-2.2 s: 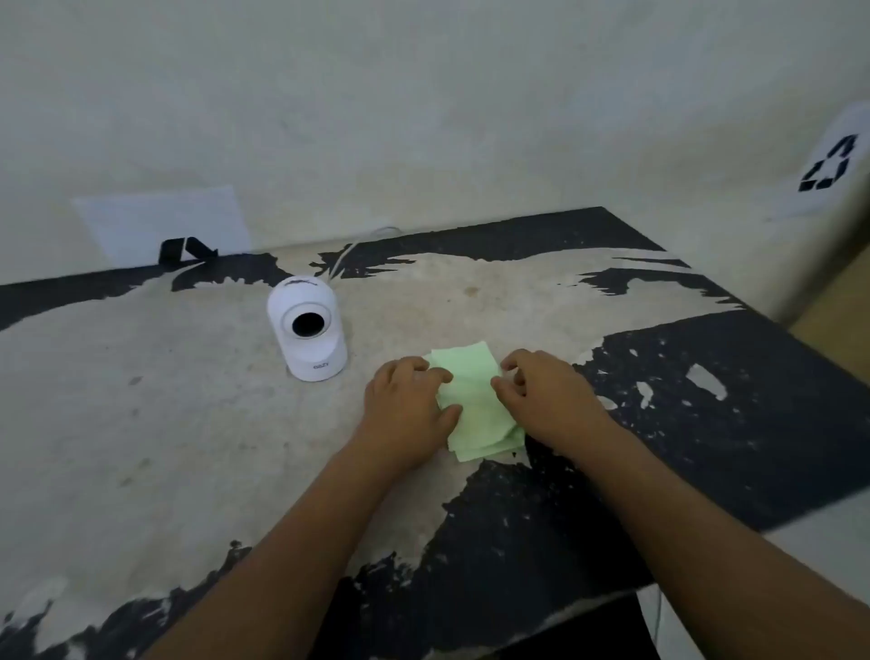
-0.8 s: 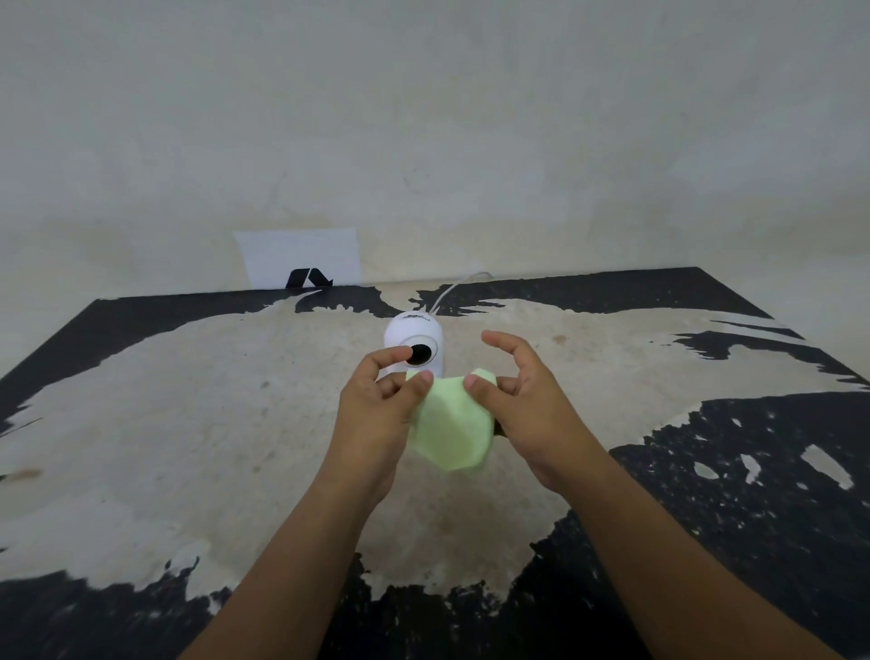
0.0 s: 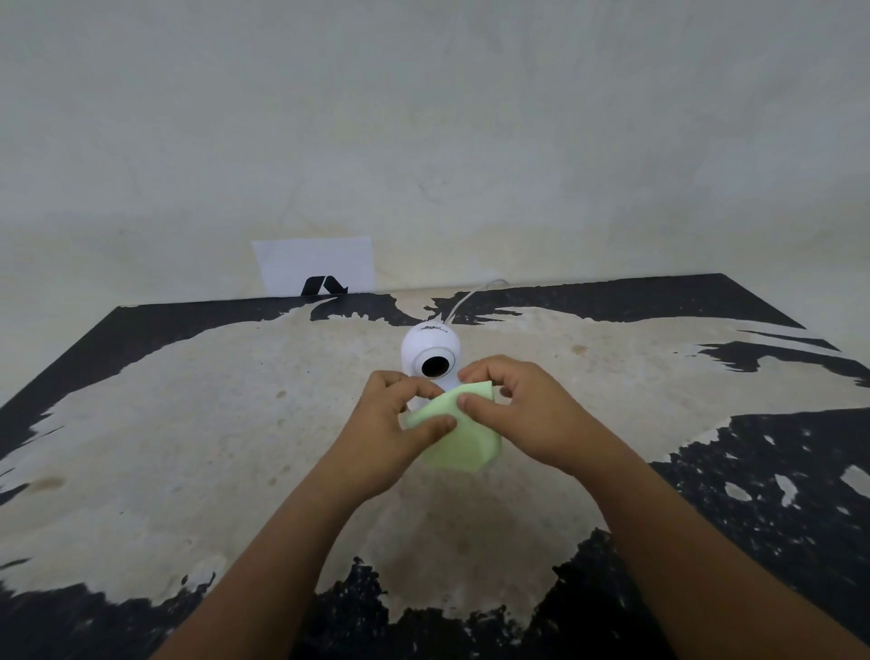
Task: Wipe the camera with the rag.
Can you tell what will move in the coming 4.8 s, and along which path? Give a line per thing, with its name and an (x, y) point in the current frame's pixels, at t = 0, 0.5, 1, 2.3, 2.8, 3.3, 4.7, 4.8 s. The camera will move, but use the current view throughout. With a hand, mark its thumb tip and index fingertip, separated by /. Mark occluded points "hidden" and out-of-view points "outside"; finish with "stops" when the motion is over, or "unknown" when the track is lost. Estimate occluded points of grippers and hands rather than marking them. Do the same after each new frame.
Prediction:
light green rag: (457, 427) (509, 344) (451, 340) (404, 350) (429, 333) (407, 333) (455, 333) (448, 337)
left hand: (452, 416)/(450, 401) (437, 390)/(401, 347) (442, 402)/(408, 350) (435, 395)/(411, 361) (419, 304)/(427, 291) (403, 341)/(432, 345) (431, 287)/(459, 325) (429, 283)/(462, 323)
right hand: (460, 396)/(460, 395) (503, 339)/(503, 335) (451, 349)/(444, 319) (388, 347)/(396, 333) (443, 283)/(457, 263) (452, 351)/(451, 323) (480, 321)/(482, 305) (489, 302)/(500, 279)

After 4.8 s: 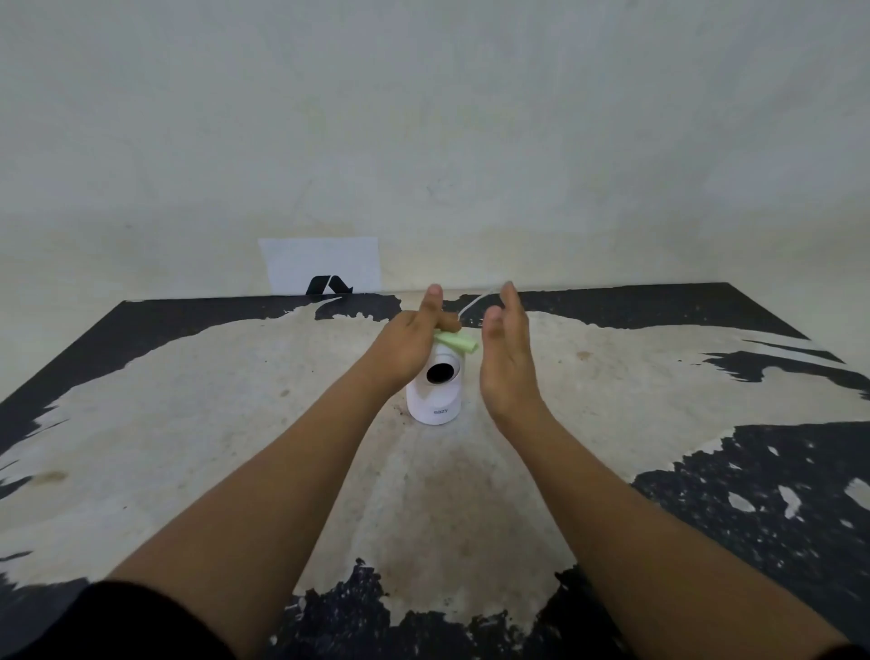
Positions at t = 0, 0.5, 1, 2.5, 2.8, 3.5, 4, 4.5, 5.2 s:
light green rag: (454, 340) (457, 336) (460, 332) (456, 349) (439, 384) (440, 381) (431, 368) (435, 418) (399, 383)
left hand: (437, 286)/(469, 326) (409, 341)/(413, 336) (411, 338)/(426, 331) (414, 340)/(424, 333) (416, 341)/(423, 333) (414, 342)/(423, 335) (414, 340)/(423, 333) (409, 340)/(414, 332) (383, 392)/(381, 398)
right hand: (496, 306)/(507, 284) (462, 349)/(443, 352) (460, 349)/(456, 336) (440, 389)/(439, 355) (441, 411)/(431, 388) (449, 413)/(437, 386) (430, 425)/(425, 381) (443, 417)/(442, 414) (458, 351)/(449, 314)

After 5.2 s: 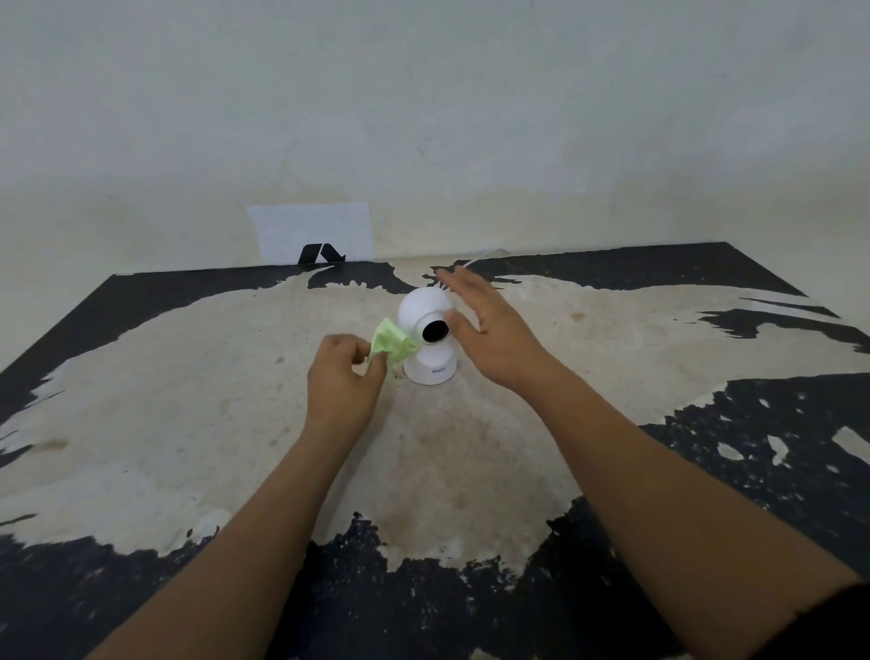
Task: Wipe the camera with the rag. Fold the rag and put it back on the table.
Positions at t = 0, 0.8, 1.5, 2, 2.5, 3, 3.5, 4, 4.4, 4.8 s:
light green rag: (393, 346) (396, 317) (429, 283) (428, 370) (430, 383) (452, 378) (427, 381) (470, 390) (500, 414) (553, 401)
left hand: (377, 354)/(375, 361) (382, 335)/(409, 324) (405, 289)/(425, 284) (426, 368)/(420, 377) (414, 373)/(414, 382) (442, 365)/(437, 379) (420, 377)/(411, 388) (450, 382)/(452, 375) (486, 383)/(494, 377) (548, 363)/(551, 361)
right hand: (450, 310)/(441, 274) (444, 325)/(424, 289) (448, 314)/(448, 272) (455, 324)/(435, 287) (456, 325)/(436, 289) (450, 324)/(435, 287) (450, 324)/(443, 286) (491, 378)/(481, 373) (531, 388)/(517, 381) (564, 390)/(561, 381)

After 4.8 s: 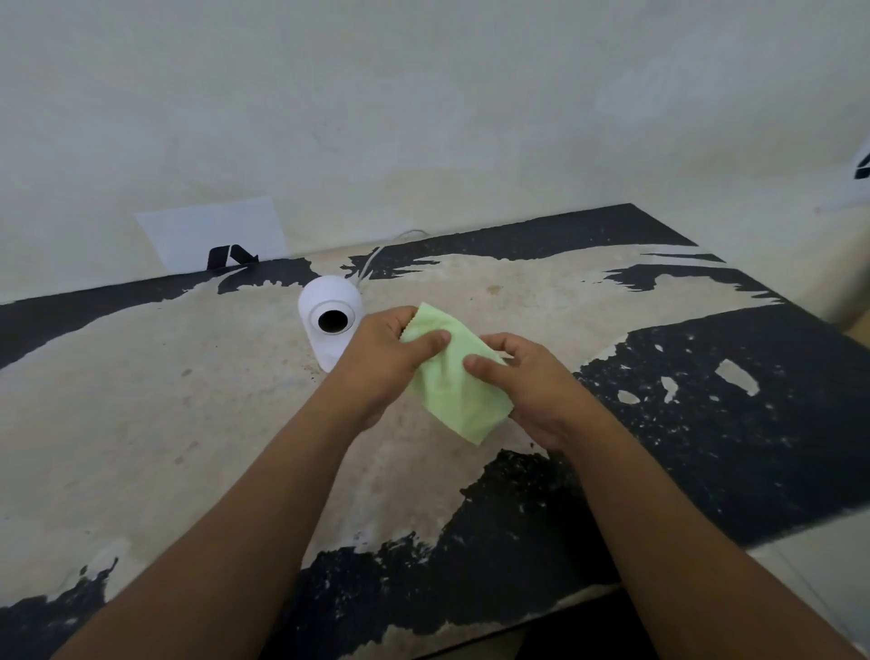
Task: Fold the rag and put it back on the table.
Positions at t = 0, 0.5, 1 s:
light green rag: (455, 373) (484, 364) (496, 383)
left hand: (444, 336)/(448, 334) (481, 314)/(473, 318) (473, 357)/(463, 352)
right hand: (464, 360)/(464, 352) (515, 375)/(512, 383) (510, 386)/(504, 364)

